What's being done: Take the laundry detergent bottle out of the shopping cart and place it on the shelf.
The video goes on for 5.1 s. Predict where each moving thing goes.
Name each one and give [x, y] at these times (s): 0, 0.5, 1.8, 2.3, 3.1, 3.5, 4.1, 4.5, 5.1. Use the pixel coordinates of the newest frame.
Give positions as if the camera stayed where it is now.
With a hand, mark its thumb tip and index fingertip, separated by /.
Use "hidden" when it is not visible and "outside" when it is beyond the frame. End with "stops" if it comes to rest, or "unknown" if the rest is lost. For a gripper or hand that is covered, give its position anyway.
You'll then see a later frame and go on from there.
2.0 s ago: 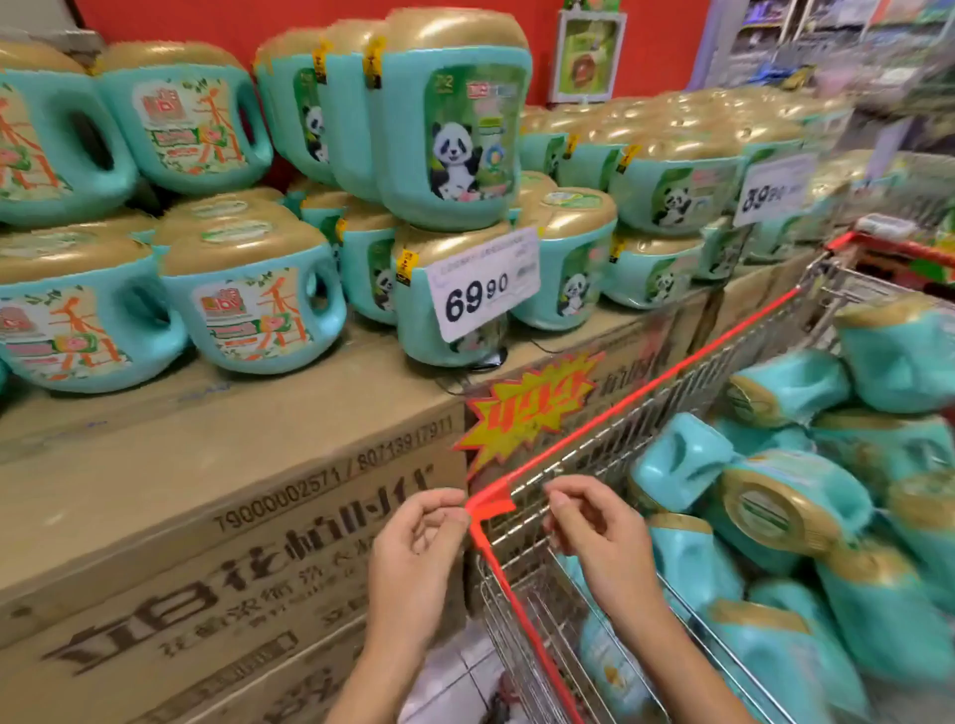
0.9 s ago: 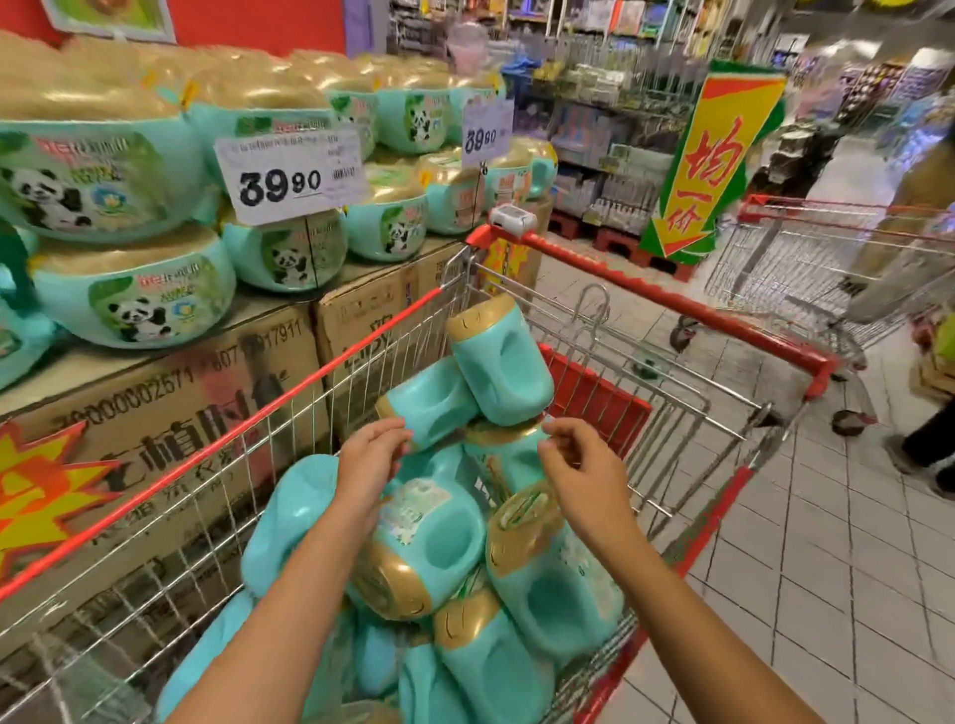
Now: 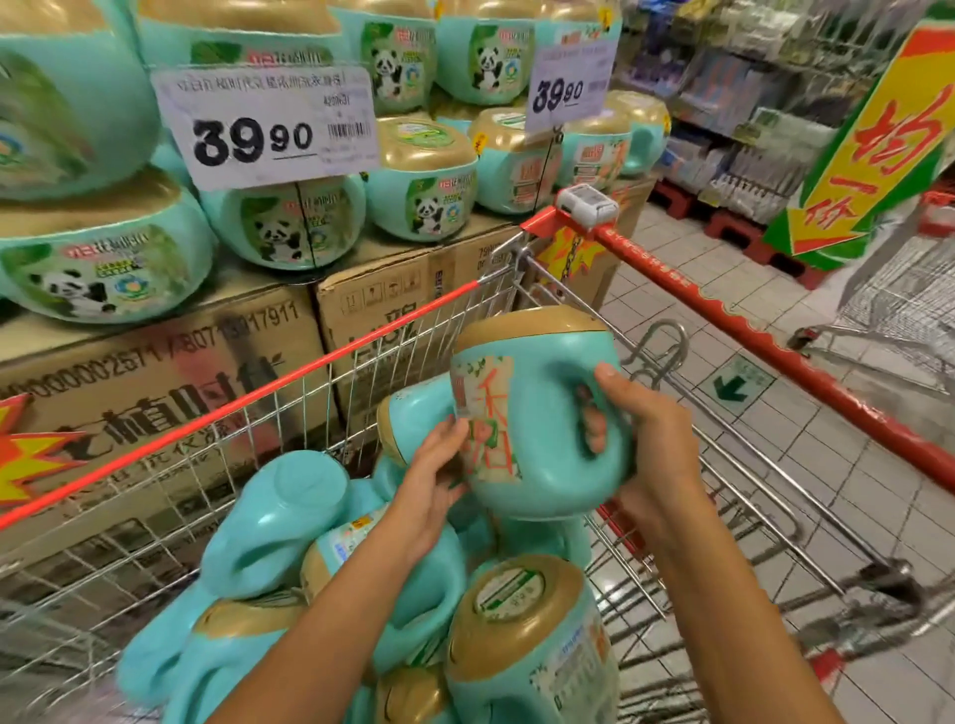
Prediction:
teal detergent bottle with gold lid: [540, 415] [410, 555] hidden hidden hidden hidden hidden hidden hidden
left hand: [470, 426]/[476, 414] [349, 563]/[332, 527] unknown
right hand: [588, 368]/[585, 412] [475, 453]/[471, 519] unknown

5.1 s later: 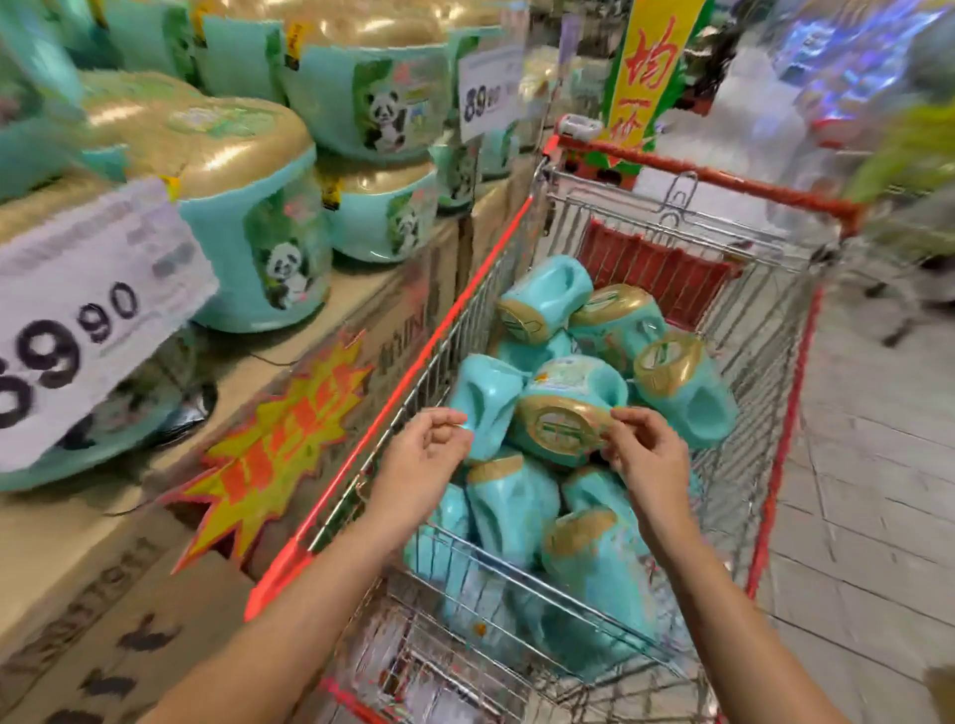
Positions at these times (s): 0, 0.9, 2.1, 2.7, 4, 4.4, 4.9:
teal detergent bottle with gold lid: [570, 408] [580, 407] [576, 454] [588, 454] outside hidden hidden
left hand: [472, 437]/[475, 421] [555, 380]/[548, 383] [518, 389]/[540, 415] [539, 506]/[537, 414] outside unknown
right hand: [610, 425]/[609, 418] [609, 409]/[616, 414] [654, 455]/[649, 413] [654, 452]/[660, 436] [272, 669]/[252, 687] unknown

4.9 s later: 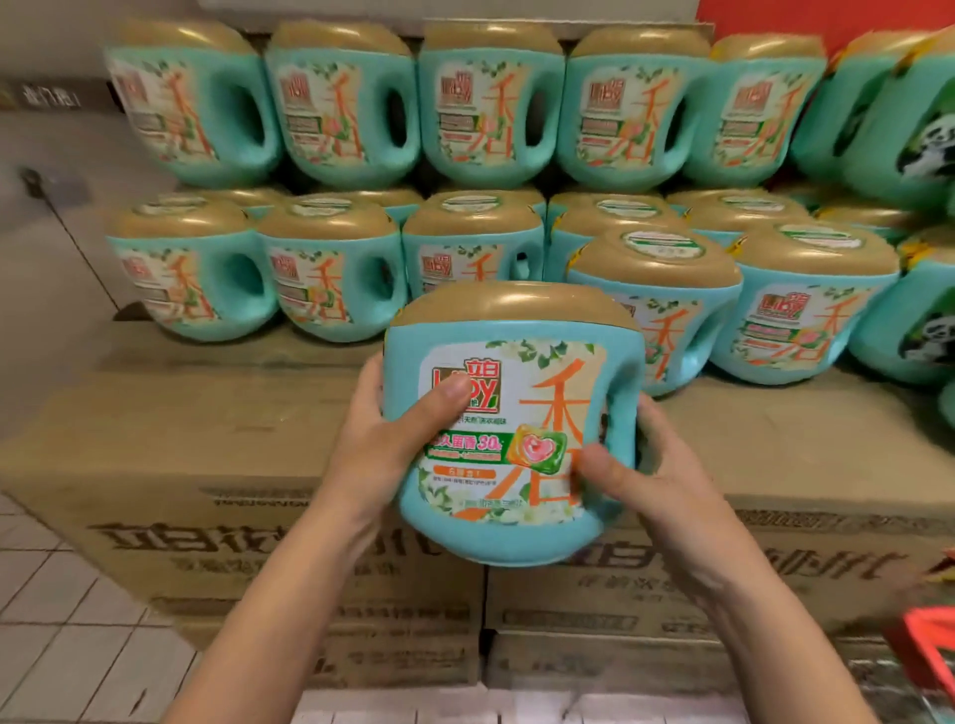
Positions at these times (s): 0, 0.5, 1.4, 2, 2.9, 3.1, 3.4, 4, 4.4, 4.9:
teal detergent bottle with gold lid: [512, 422] [499, 353] [480, 310] stops
left hand: [482, 414]/[442, 353] [455, 394]/[406, 325] [465, 391]/[405, 324] [429, 397]/[415, 366] outside outside outside outside outside outside
right hand: [564, 471]/[569, 389] [501, 439]/[573, 334] [528, 388]/[546, 359] [564, 411]/[559, 388] outside outside outside outside outside outside

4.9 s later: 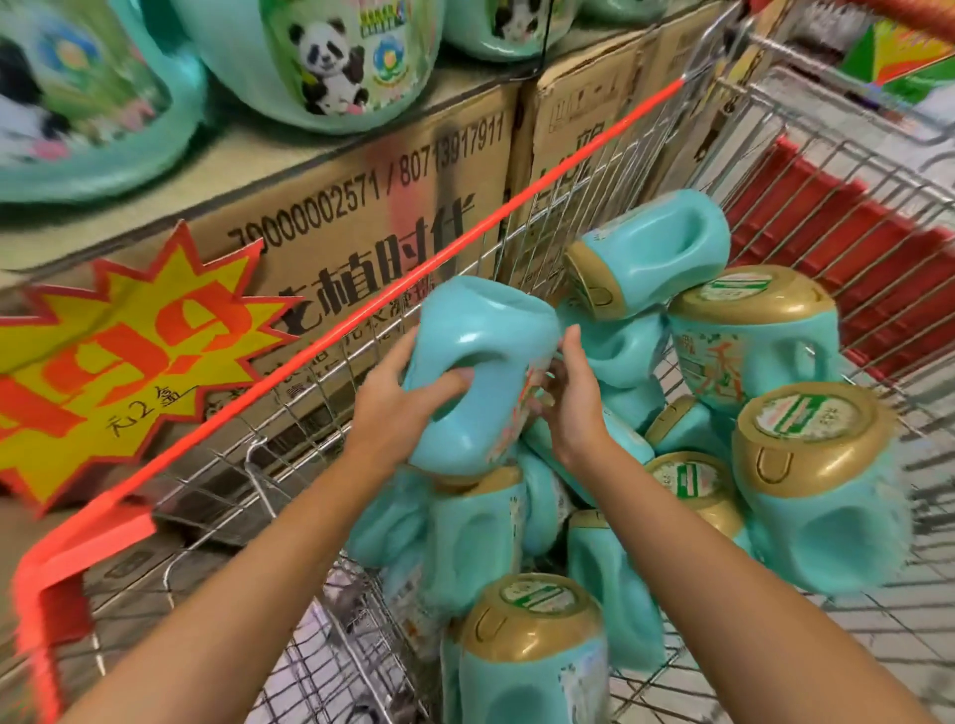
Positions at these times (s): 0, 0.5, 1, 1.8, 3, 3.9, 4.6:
teal detergent bottle with gold lid: [477, 378] [384, 521] [322, 673] [353, 586] hidden hidden hidden
left hand: [464, 378]/[451, 340] [309, 522]/[360, 478] [290, 616]/[347, 527] [252, 647]/[259, 531] unknown
right hand: [563, 330]/[531, 335] [504, 450]/[486, 396] [347, 663]/[303, 441] [415, 585]/[461, 464] unknown

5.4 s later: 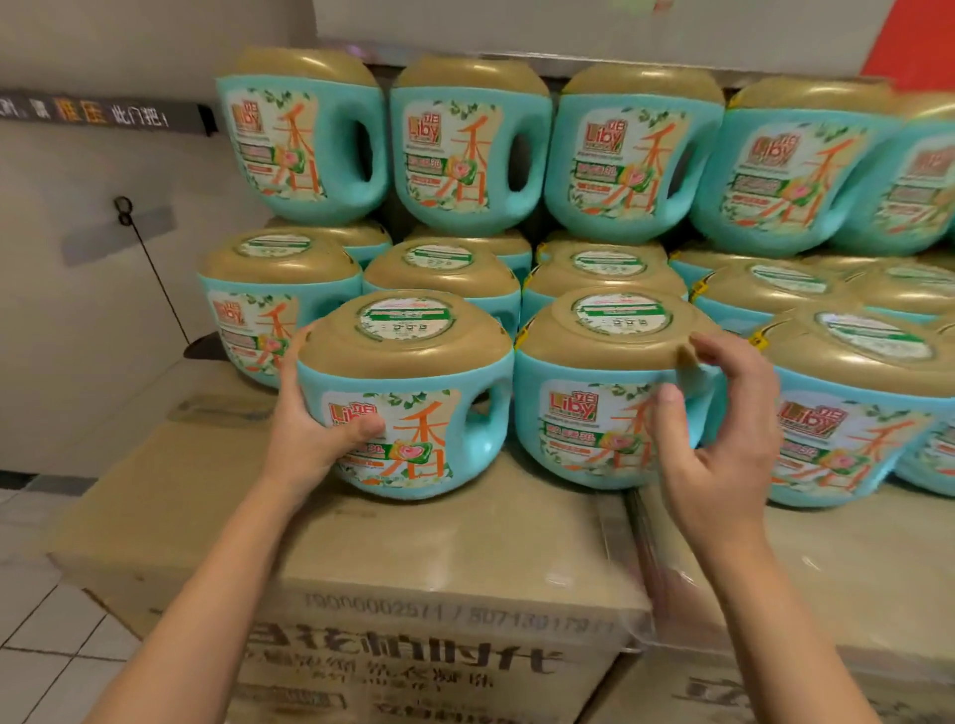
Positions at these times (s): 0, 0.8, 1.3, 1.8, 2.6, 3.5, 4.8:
teal detergent bottle with gold lid: [406, 393] [411, 378] [424, 378] [427, 381] [437, 397] stops
left hand: [383, 420]/[323, 324] [393, 409]/[332, 345] [408, 402]/[339, 348] [399, 415]/[341, 362] outside unknown
right hand: [665, 378]/[687, 337] [635, 381]/[673, 326] [646, 384]/[681, 322] [640, 382]/[693, 319] outside unknown

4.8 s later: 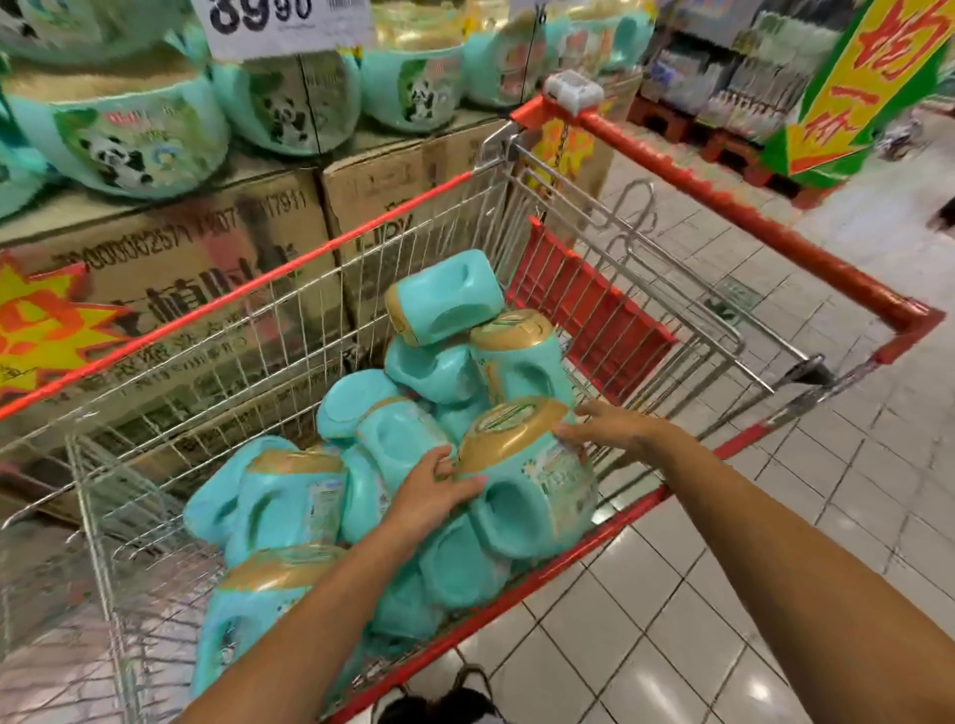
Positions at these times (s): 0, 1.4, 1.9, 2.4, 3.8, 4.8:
teal detergent bottle with gold lid: [525, 475] [264, 463] outside hidden hidden hidden
left hand: [489, 481]/[461, 449] [138, 536]/[281, 440] outside/[120, 588] outside unknown
right hand: [551, 428]/[566, 416] [389, 385]/[388, 357] [210, 661]/[218, 494] outside unknown

